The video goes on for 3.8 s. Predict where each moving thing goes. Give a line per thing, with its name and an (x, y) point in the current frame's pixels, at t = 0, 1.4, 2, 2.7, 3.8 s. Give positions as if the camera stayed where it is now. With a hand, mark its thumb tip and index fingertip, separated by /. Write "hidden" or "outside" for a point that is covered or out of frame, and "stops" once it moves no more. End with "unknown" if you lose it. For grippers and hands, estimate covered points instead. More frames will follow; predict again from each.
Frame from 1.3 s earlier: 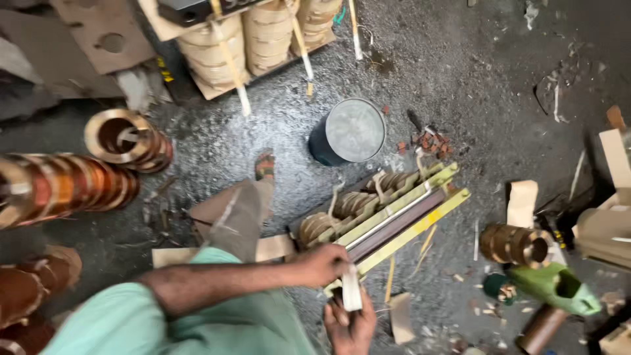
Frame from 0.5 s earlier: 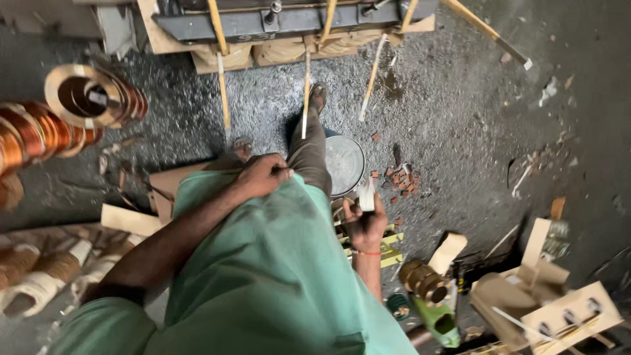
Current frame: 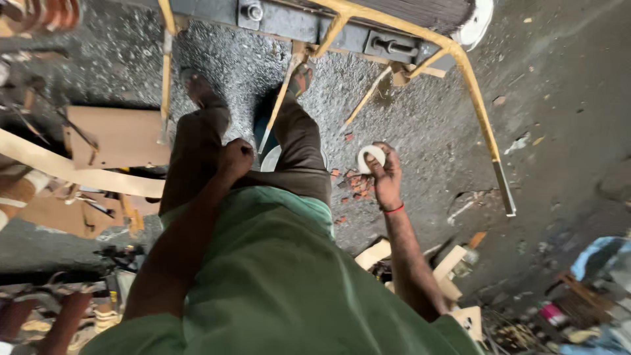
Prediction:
white cloth tape roll: (371, 159) (337, 122) (343, 113) (247, 86) outside
left hand: (255, 145)/(253, 143) (266, 108)/(267, 108) (303, 108)/(274, 72) (236, 134)/(179, 89) outside
right hand: (370, 156)/(372, 147) (334, 122)/(337, 112) (340, 115)/(350, 102) (248, 96)/(253, 57) outside

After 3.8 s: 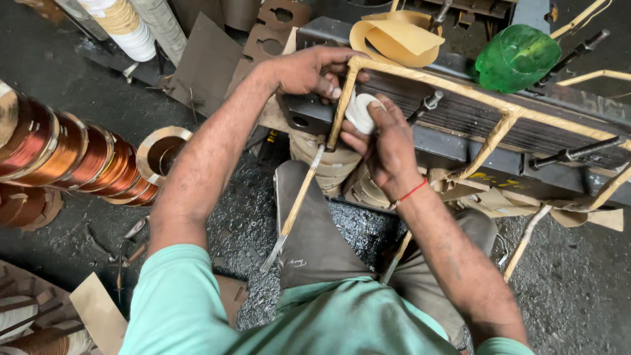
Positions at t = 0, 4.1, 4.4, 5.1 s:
white cloth tape roll: (364, 112) (360, 184) (323, 192) (293, 166)
right hand: (377, 105)/(374, 95) (353, 192)/(354, 179) (317, 199)/(315, 186) (285, 176)/(286, 158)

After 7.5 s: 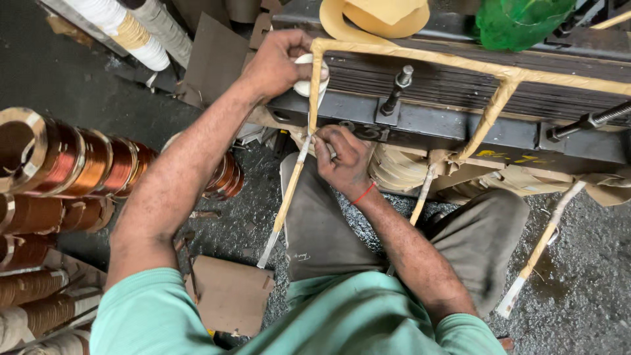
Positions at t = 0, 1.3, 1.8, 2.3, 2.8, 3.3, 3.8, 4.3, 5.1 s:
white cloth tape roll: (310, 76) (344, 94) (424, 138) (430, 146) (382, 197) (279, 188) (248, 129) (324, 57) (345, 77)
left hand: (325, 75)/(319, 55) (310, 131)/(294, 91) (323, 136)/(322, 120) (321, 123)/(311, 118) (331, 129)/(330, 123) (285, 150)/(295, 123) (250, 118)/(260, 111) (329, 50)/(329, 37) (322, 51)/(315, 27)
right hand: (318, 138)/(320, 136) (349, 104)/(362, 62) (417, 136)/(424, 119) (419, 145)/(417, 127) (376, 192)/(367, 181) (278, 181)/(275, 165) (273, 166)/(275, 131) (354, 62)/(353, 53) (342, 83)/(343, 64)

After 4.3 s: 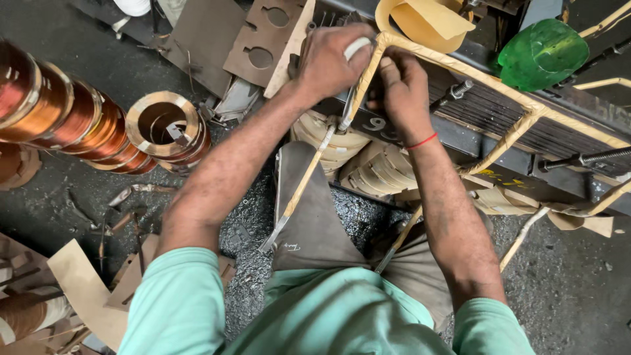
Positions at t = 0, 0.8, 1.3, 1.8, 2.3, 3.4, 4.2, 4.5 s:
white cloth tape roll: (356, 50) (368, 75) (426, 135) (454, 148) (457, 148) (405, 189) (285, 99) (328, 60)
left hand: (363, 45)/(366, 32) (353, 44)/(353, 19) (347, 128)/(328, 82) (345, 123)/(338, 90) (348, 124)/(353, 129) (353, 135)/(365, 156) (289, 78)/(294, 78) (334, 58)/(332, 49)
right hand: (382, 63)/(380, 54) (365, 80)/(368, 62) (421, 130)/(444, 111) (444, 150)/(448, 129) (447, 147)/(450, 130) (414, 164)/(389, 167) (349, 127)/(340, 106) (381, 78)/(374, 70)

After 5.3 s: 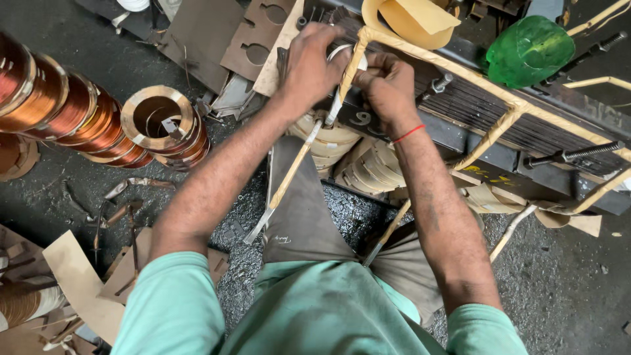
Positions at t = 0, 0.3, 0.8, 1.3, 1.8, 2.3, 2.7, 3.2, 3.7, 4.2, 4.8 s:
white cloth tape roll: (347, 62) (365, 89) (374, 103) (387, 118) (416, 132) (402, 130) (383, 141) (421, 151) (428, 153) (425, 156) (320, 69)
left hand: (346, 52)/(344, 32) (322, 94)/(318, 55) (342, 113)/(337, 79) (338, 118)/(332, 95) (333, 122)/(325, 102) (328, 111)/(327, 101) (332, 124)/(323, 108) (339, 117)/(322, 94) (330, 96)/(327, 87) (347, 91)/(345, 86) (337, 91)/(315, 56)
right hand: (353, 75)/(361, 61) (363, 99)/(393, 64) (382, 126)/(381, 90) (382, 142)/(371, 102) (408, 144)/(372, 123) (403, 146)/(380, 119) (386, 146)/(369, 113) (420, 159)/(405, 127) (430, 156)/(415, 131) (422, 150)/(414, 134) (304, 73)/(316, 32)

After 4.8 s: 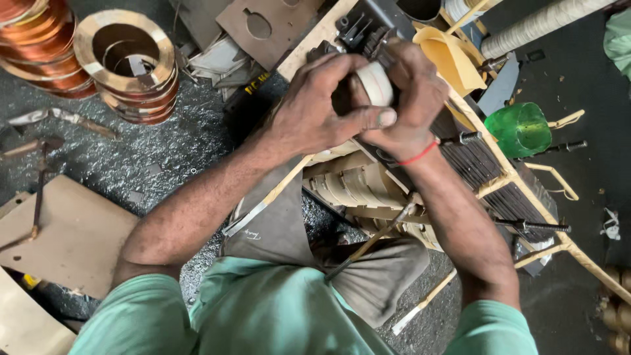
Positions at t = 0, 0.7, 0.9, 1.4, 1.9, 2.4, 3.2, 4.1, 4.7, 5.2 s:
white cloth tape roll: (374, 85) (361, 84) (361, 82) (374, 80) (374, 88) (387, 97) (397, 122) hidden hidden (409, 139)
left hand: (382, 112)/(366, 67) (365, 102)/(362, 54) (357, 106)/(364, 59) (362, 85)/(390, 62) (369, 82)/(386, 70) (372, 86)/(383, 81) (346, 104)/(350, 61) (350, 87)/(348, 72) (361, 87)/(356, 84) (365, 98)/(375, 82)
right hand: (358, 82)/(395, 50) (406, 127)/(419, 59) (396, 126)/(420, 53) (377, 101)/(432, 57) (385, 120)/(394, 84) (383, 129)/(364, 104) (398, 145)/(392, 120) (432, 172)/(414, 137) (428, 169)/(413, 138) (404, 143)/(396, 125)

